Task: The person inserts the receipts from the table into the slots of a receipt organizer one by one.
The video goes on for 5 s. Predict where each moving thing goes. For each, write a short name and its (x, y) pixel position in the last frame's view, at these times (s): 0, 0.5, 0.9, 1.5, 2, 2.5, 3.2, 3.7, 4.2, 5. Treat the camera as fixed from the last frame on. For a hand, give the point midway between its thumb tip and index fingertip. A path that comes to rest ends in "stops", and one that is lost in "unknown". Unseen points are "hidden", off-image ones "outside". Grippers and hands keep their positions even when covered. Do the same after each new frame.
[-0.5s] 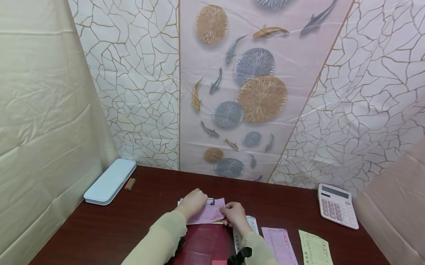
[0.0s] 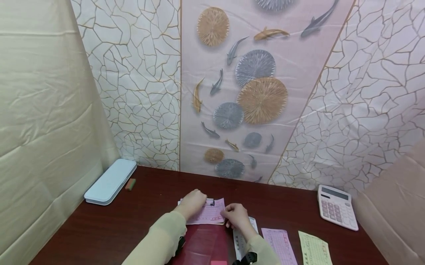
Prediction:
pink paper receipt: (207, 212) (218, 210) stops
white paper receipt: (240, 241) (240, 241) (240, 241) (240, 241) (240, 241) (240, 241) (240, 241) (240, 241) (251, 242) (242, 235)
right hand: (226, 212) (228, 210) (234, 209) (240, 211) (245, 211) (247, 212) (248, 215) (249, 216) (249, 217) (254, 214)

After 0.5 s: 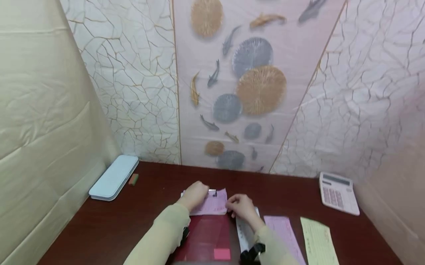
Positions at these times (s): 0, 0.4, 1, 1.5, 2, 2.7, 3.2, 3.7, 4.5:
white paper receipt: (244, 234) (244, 234) (244, 234) (244, 234) (244, 234) (244, 234) (244, 234) (251, 232) (243, 225)
right hand: (230, 202) (236, 200) (242, 202) (246, 202) (249, 203) (250, 205) (251, 207) (251, 208) (256, 204)

